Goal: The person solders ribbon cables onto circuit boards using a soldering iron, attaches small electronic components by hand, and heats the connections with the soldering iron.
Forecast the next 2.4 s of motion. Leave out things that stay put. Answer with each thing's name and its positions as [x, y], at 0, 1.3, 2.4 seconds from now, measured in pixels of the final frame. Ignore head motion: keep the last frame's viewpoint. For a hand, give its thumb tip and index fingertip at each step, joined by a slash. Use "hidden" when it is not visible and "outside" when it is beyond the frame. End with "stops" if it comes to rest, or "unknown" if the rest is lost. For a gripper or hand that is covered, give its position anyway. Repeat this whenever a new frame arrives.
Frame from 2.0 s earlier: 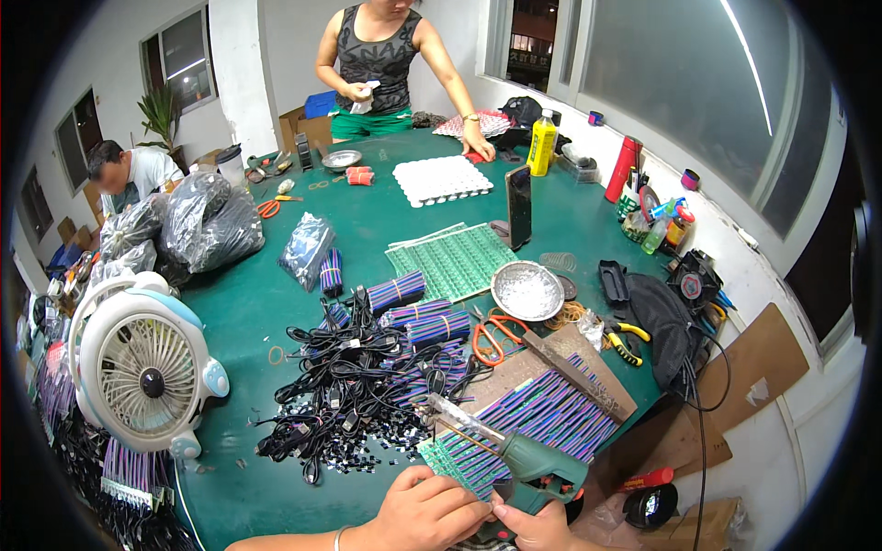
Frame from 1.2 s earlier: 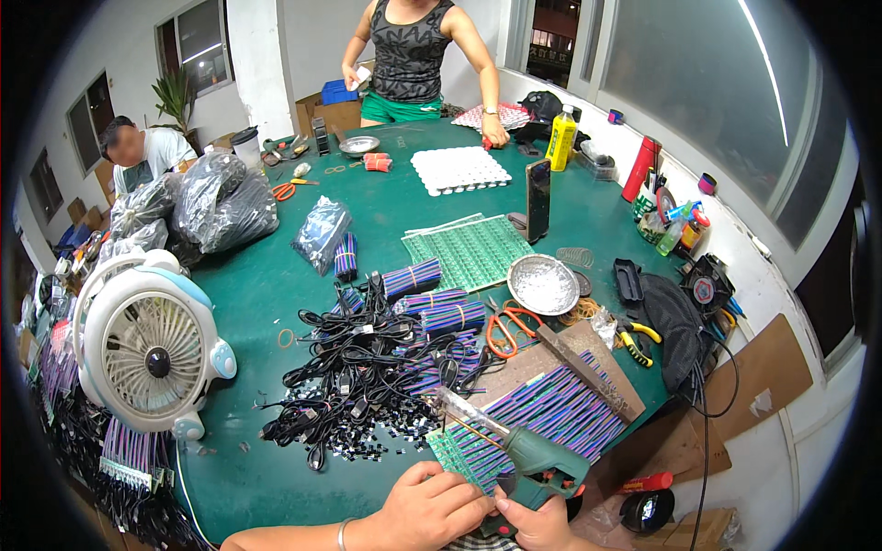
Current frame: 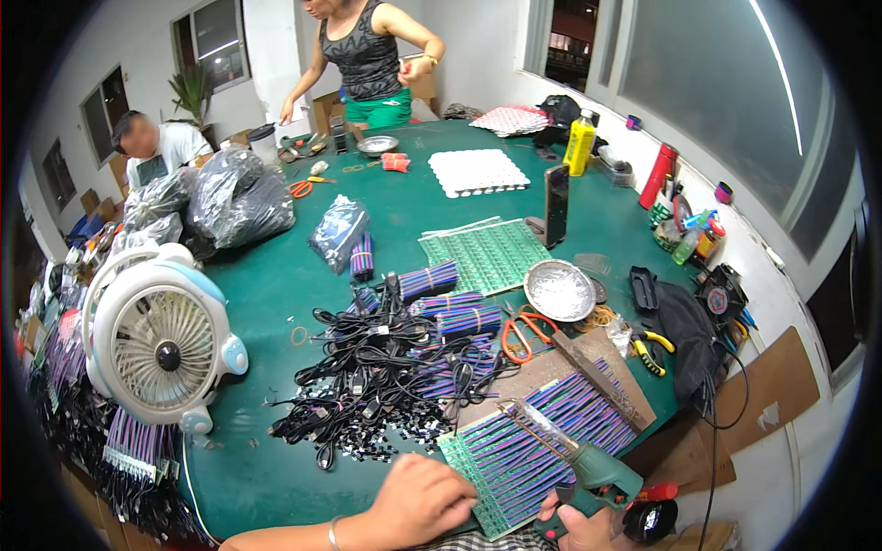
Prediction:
green soldering gun: [593, 467] [586, 504] [588, 507]
small black electronic component: [477, 500] [420, 470] [443, 459]
left hand: [470, 502]/[470, 493] [412, 476]/[411, 470] [435, 465]/[435, 457]
right hand: [554, 506]/[547, 497] [564, 534]/[555, 521] [563, 537]/[569, 501]

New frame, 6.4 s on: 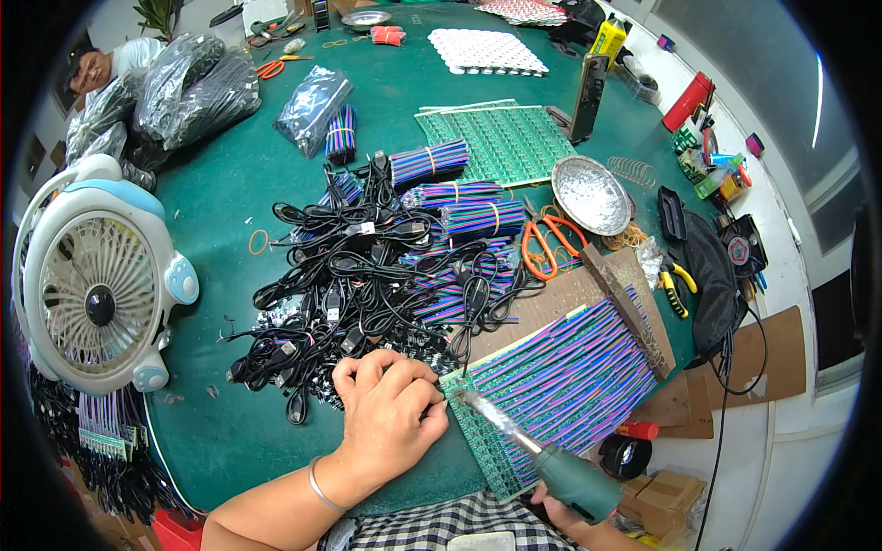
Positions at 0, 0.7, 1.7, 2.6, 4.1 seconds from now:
green soldering gun: [561, 472] [693, 268] [644, 415] [592, 401] [544, 410]
small black electronic component: hidden hidden hidden [538, 445] [502, 470]
left hand: [433, 405]/[429, 404] [351, 376]/[349, 368] [377, 376]/[379, 368] [527, 455]/[530, 452] [485, 487]/[497, 479]
right hand: [542, 499]/[541, 483] [676, 310]/[683, 285] [610, 453]/[603, 425] [528, 458]/[531, 448] [505, 471]/[504, 463]

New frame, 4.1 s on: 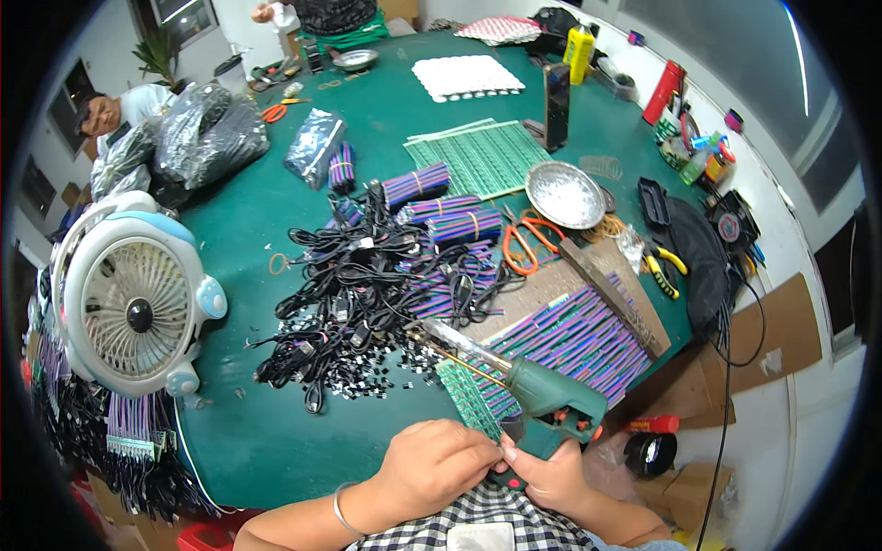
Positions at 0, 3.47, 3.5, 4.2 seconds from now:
green soldering gun: [537, 390] [575, 471] [580, 471] [587, 455]
small black electronic component: [500, 448] [453, 395] [454, 395] hidden
left hand: [485, 464]/[493, 452] [442, 400]/[435, 402] [444, 399]/[436, 401] [393, 374]/[392, 367]
right hand: [504, 449]/[503, 442] [552, 479]/[551, 478] [552, 479]/[551, 478] [566, 465]/[560, 464]

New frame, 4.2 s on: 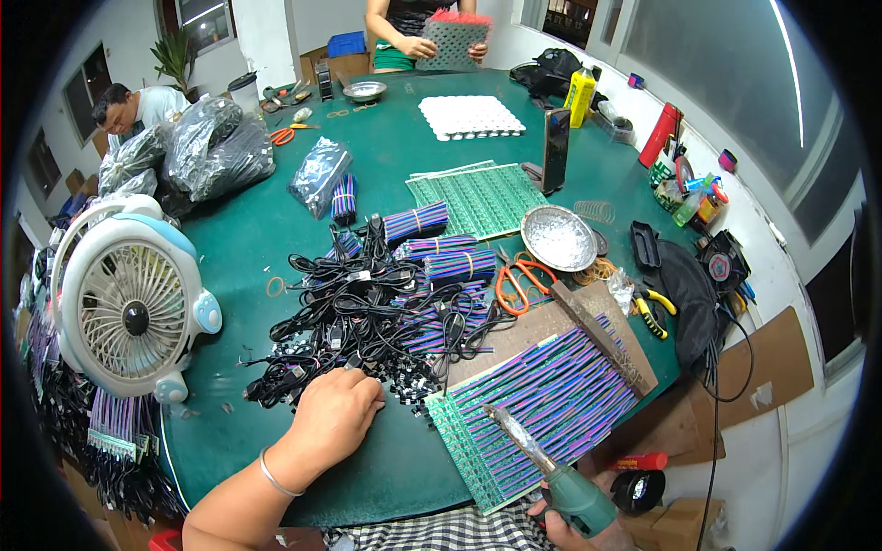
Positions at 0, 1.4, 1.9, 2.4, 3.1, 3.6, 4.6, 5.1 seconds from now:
green soldering gun: [569, 489] [602, 443] [551, 463] [554, 453] [552, 457] [569, 496] [554, 498] [551, 503]
small black electronic component: hidden [397, 393] [508, 504] [504, 494] [505, 494] [437, 436] stops
left hand: [376, 405]/[376, 397] [383, 402]/[389, 392] [506, 508]/[497, 499] [490, 505]/[494, 495] [491, 509]/[491, 498] [428, 440]/[420, 440] stops
right hand: [547, 499]/[542, 498] [575, 483]/[553, 457] [503, 499]/[493, 499] [505, 496]/[500, 482] [513, 501]/[508, 495] [544, 520]/[543, 488] [535, 525]/[542, 484] [538, 529]/[541, 494]

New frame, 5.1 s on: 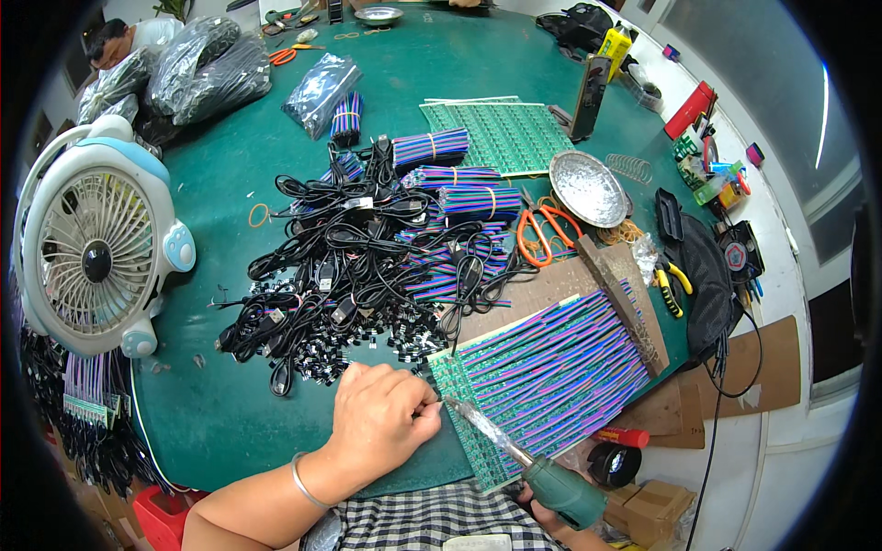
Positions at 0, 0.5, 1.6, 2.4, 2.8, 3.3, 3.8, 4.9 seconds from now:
green soldering gun: [550, 481] [562, 486] [571, 476] [572, 469] [585, 456] [591, 447] [543, 428] [577, 481]
small black electronic component: hidden hidden hidden hidden [381, 340] [507, 483] [497, 479] [444, 413]
left hand: [428, 406]/[420, 407] [429, 408]/[424, 408] [391, 369]/[394, 362] [368, 356]/[369, 347] [358, 352]/[372, 340] [504, 479]/[501, 472] [491, 490]/[485, 474] [432, 419]/[427, 418]
right hand: [534, 507]/[540, 469] [545, 511]/[548, 478] [547, 499]/[546, 469] [550, 493]/[545, 465] [564, 484]/[555, 456] [534, 490]/[526, 478] [501, 481]/[497, 470] [557, 508]/[549, 474]

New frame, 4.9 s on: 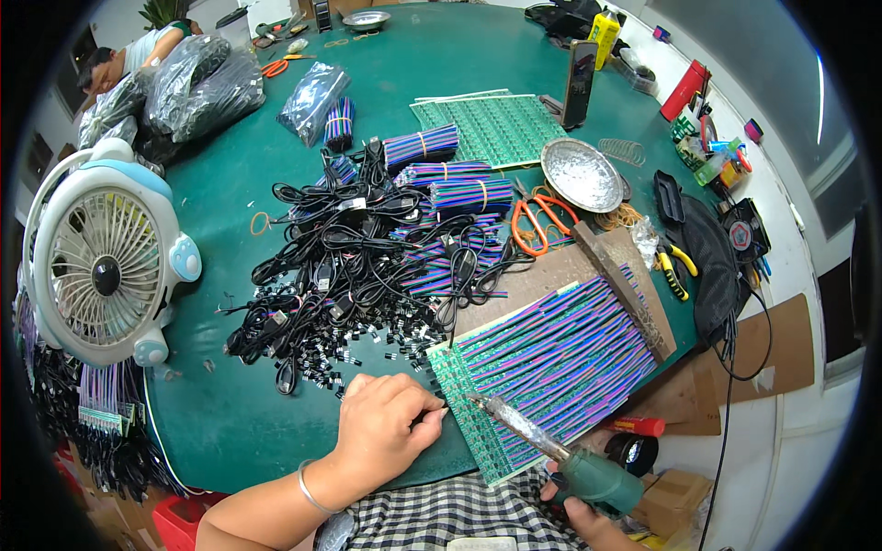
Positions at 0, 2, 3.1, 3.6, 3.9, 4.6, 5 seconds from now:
green soldering gun: [586, 472] [562, 483] [558, 481] [680, 400] [690, 237] [656, 430] [647, 435]
left hand: [435, 413]/[429, 411] [434, 413]/[429, 412] [438, 412]/[431, 409] [439, 412]/[432, 411] [414, 410]/[408, 408] [348, 369]/[349, 361] [413, 425]/[414, 420]
right hand: [565, 500]/[557, 466] [537, 514]/[538, 477] [532, 488]/[537, 455] [647, 426]/[648, 389] [662, 280]/[669, 254] [626, 466]/[632, 421] [640, 470]/[597, 456]

